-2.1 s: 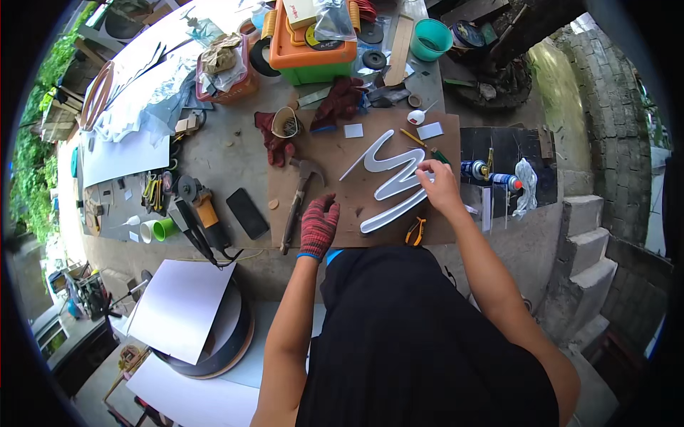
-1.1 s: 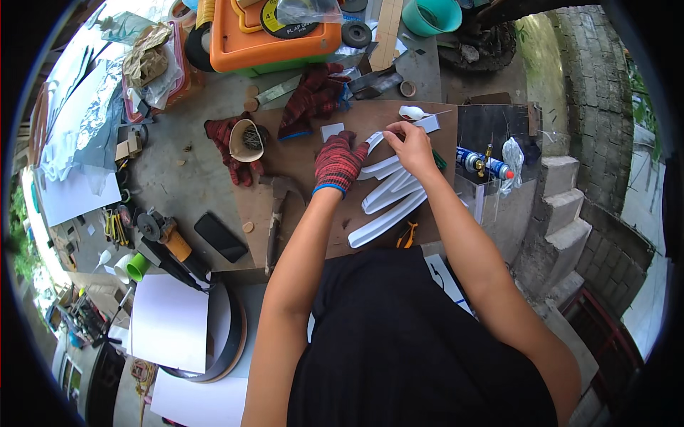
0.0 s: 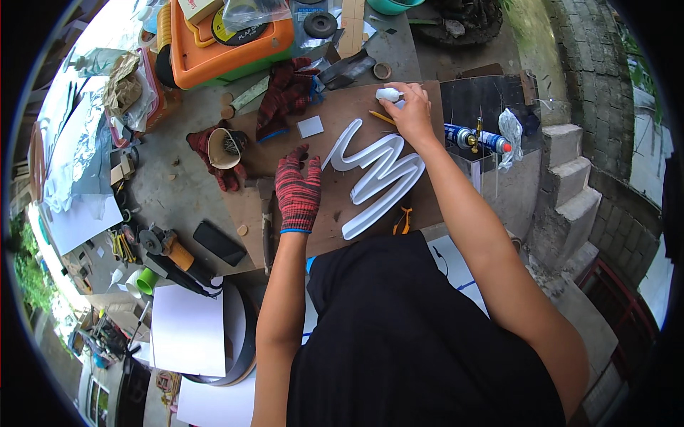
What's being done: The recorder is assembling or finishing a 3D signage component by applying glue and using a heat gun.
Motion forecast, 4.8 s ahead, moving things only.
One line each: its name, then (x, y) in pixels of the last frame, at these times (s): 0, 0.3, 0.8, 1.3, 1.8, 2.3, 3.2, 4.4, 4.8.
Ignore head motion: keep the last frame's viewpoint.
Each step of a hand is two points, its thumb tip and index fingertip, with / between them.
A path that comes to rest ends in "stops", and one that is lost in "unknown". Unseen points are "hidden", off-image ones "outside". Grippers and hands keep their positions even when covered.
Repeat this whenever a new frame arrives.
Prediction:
small white glue bottle with thin nozzle: (389, 95) (379, 128) (325, 186) (314, 181) (318, 176) stops
left hand: (315, 160)/(305, 147) (334, 179)/(316, 155) (323, 191)/(319, 177) (312, 185)/(308, 173) (315, 179)/(309, 169) (318, 176)/(311, 166) stops
right hand: (383, 103)/(389, 88) (371, 136)/(378, 122) (335, 188)/(336, 182) (362, 192)/(362, 189) (357, 195)/(355, 191) stops

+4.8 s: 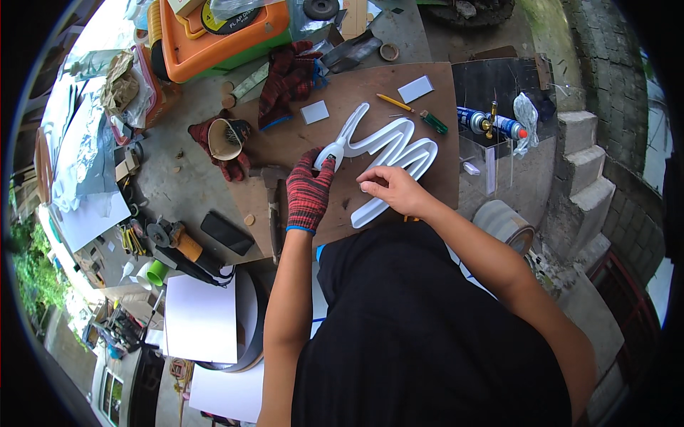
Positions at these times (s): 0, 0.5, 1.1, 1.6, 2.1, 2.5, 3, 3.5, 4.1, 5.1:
small white glue bottle with thin nozzle: (329, 160) (328, 163) (310, 176) (295, 188) (296, 188) (296, 194) (362, 235) (418, 256) hidden hidden
right hand: (364, 186)/(361, 182) (365, 186)/(363, 182) (381, 96)/(386, 90) (371, 101)/(378, 94) unknown

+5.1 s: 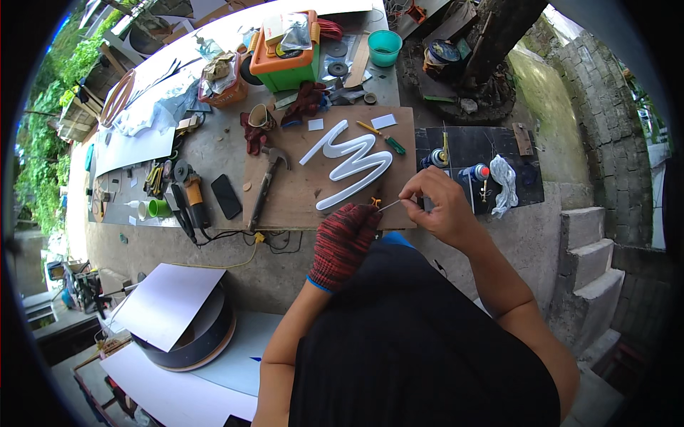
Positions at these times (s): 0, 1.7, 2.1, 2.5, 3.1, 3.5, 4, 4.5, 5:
small white glue bottle with thin nozzle: hidden (257, 172) (252, 158) stops
left hand: (376, 216)/(373, 211) (246, 168)/(252, 165) (244, 157)/(248, 155) (247, 159)/(245, 154) (258, 217)/(252, 214) (297, 289)/(299, 291) (288, 272)/(288, 270) (271, 305)/(277, 305) (280, 298)/(287, 298)
right hand: (410, 202)/(411, 196) (391, 197)/(393, 195) (371, 191)/(374, 189) (357, 171)/(361, 171) (377, 201)/(381, 205) (389, 224)/(399, 232) (399, 239)/(405, 239) (380, 240)/(384, 240) (369, 231)/(372, 232)

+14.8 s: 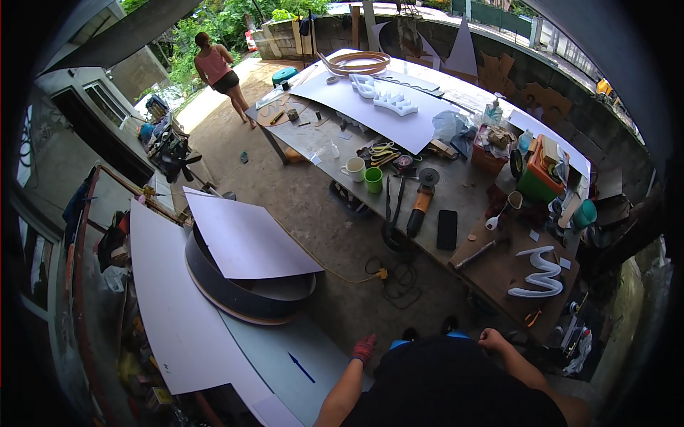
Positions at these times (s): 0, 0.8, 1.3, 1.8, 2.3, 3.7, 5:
left hand: (373, 333)/(374, 338) (377, 333)/(377, 337) (383, 329)/(380, 329) (557, 336)/(576, 317) (581, 383)/(602, 366) (399, 322)/(396, 321) (393, 332)/(389, 334)
right hand: (478, 343)/(482, 340) (481, 343)/(483, 340) (482, 343)/(484, 341) (482, 341)/(484, 338) (485, 339)/(487, 336) (492, 328)/(493, 329) (488, 334)/(489, 334)

